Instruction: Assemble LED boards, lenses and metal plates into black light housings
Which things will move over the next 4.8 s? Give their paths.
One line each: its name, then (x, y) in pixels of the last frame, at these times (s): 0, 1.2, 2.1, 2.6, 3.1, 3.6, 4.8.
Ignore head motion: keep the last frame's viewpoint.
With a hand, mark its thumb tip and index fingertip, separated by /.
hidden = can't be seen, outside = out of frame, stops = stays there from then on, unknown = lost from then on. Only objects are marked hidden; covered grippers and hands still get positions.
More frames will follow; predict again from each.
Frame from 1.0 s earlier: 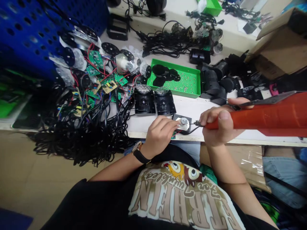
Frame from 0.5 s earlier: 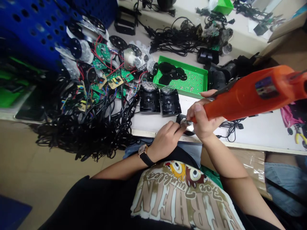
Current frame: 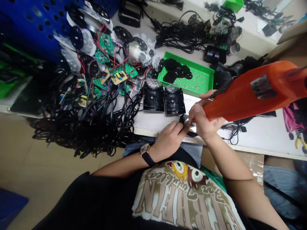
orange electric screwdriver: (252, 94) outside (296, 127) (301, 128) (282, 122) (255, 112) outside
white LED board with motor and wires: (191, 127) (196, 126) (194, 123) (198, 126) (196, 126) (195, 126) (198, 124)
dark square plastic base: (188, 124) (195, 126) (197, 127) (199, 127) (196, 126) (193, 126) (194, 131)
left hand: (185, 132)/(189, 126) (198, 141)/(204, 133) (199, 129)/(201, 126) (200, 132)/(201, 130) (192, 130)/(195, 132) (190, 130)/(195, 131) (198, 122)/(201, 120)
right hand: (192, 105)/(199, 107) (254, 143)/(258, 137) (249, 118)/(255, 116) (254, 119)/(257, 117) (226, 117)/(227, 112) (209, 114)/(209, 106) (188, 136)/(193, 118)

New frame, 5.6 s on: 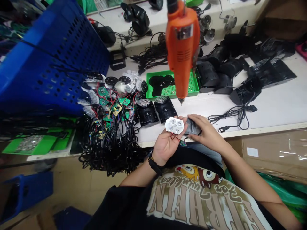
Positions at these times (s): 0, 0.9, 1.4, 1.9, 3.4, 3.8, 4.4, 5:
orange electric screwdriver: (182, 51) (182, 51) (182, 51) (182, 51) (182, 51) (182, 51) (220, 42) (211, 51)
white LED board with motor and wires: (175, 125) (172, 123) (171, 125) (172, 126) (182, 128) stops
dark square plastic base: (191, 127) (190, 127) (191, 127) (190, 127) (187, 130) (185, 126) stops
black patterned disc: hidden hidden hidden hidden hidden hidden (153, 76) (157, 128)
left hand: (174, 128)/(180, 115) (171, 127)/(176, 117) (171, 130)/(169, 115) (172, 130)/(167, 115) (151, 80)/(156, 79) unknown
right hand: (188, 135)/(186, 116) (188, 135)/(186, 116) (188, 135)/(187, 116) (187, 136)/(187, 117) (189, 132)/(186, 121) (202, 113)/(200, 103) (199, 50)/(211, 39) (193, 57)/(197, 56)

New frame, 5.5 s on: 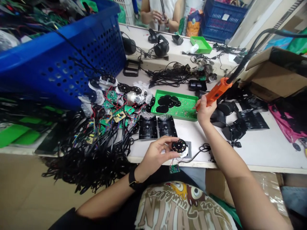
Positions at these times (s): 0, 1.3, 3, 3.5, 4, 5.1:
orange electric screwdriver: (215, 93) (255, 140) hidden hidden (242, 144) (210, 142)
white LED board with motor and wires: (183, 151) (181, 151) (176, 150) (175, 150) (175, 149) (181, 155)
black patterned disc: (179, 146) (179, 149) (176, 149) (176, 149) (175, 149) (180, 153)
right hand: (203, 95)/(204, 96) (213, 141)/(222, 130) unknown

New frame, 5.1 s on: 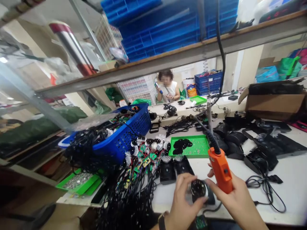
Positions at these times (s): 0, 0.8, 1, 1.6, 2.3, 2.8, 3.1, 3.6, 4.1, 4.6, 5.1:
orange electric screwdriver: (221, 170) (216, 164) (221, 159) (231, 165) (215, 164) (213, 164) (211, 164) (214, 165) (220, 165) (219, 164) (217, 164)
white LED board with motor and wires: (201, 192) (196, 185) (196, 187) (202, 188) stops
black patterned disc: (198, 188) (198, 180) (198, 184) (201, 187) stops
left hand: (203, 197)/(197, 177) (198, 186)/(196, 172) (203, 190)/(196, 173) (207, 196)/(201, 178) (207, 194)/(201, 177) (206, 192)/(202, 179) (206, 194)/(201, 177) (204, 193)/(197, 175) (204, 194)/(198, 176) stops
right hand: (207, 177)/(209, 174) (193, 185)/(202, 172) (199, 174)/(205, 175) (213, 167)/(213, 158) (197, 167)/(197, 153) unknown

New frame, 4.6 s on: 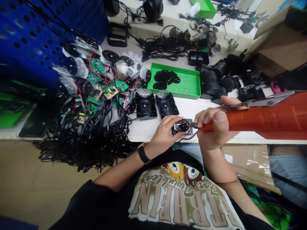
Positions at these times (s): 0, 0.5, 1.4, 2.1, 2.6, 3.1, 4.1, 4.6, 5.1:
orange electric screwdriver: (261, 118) (256, 117) (278, 113) (177, 84) (174, 88) (172, 93) (145, 79) (144, 79) (142, 79)
black patterned disc: (182, 125) (182, 126) (186, 135) (177, 132) (170, 131) (163, 131) stops
black patterned disc: hidden hidden hidden hidden hidden (183, 11) (221, 98) (215, 99) (211, 104)
left hand: (186, 132)/(185, 119) (186, 133)/(185, 119) (187, 147)/(188, 127) (179, 151)/(179, 122) unknown
right hand: (217, 112)/(219, 105) (213, 111)/(214, 107) (237, 105)/(245, 92) (188, 35)/(171, 51) unknown

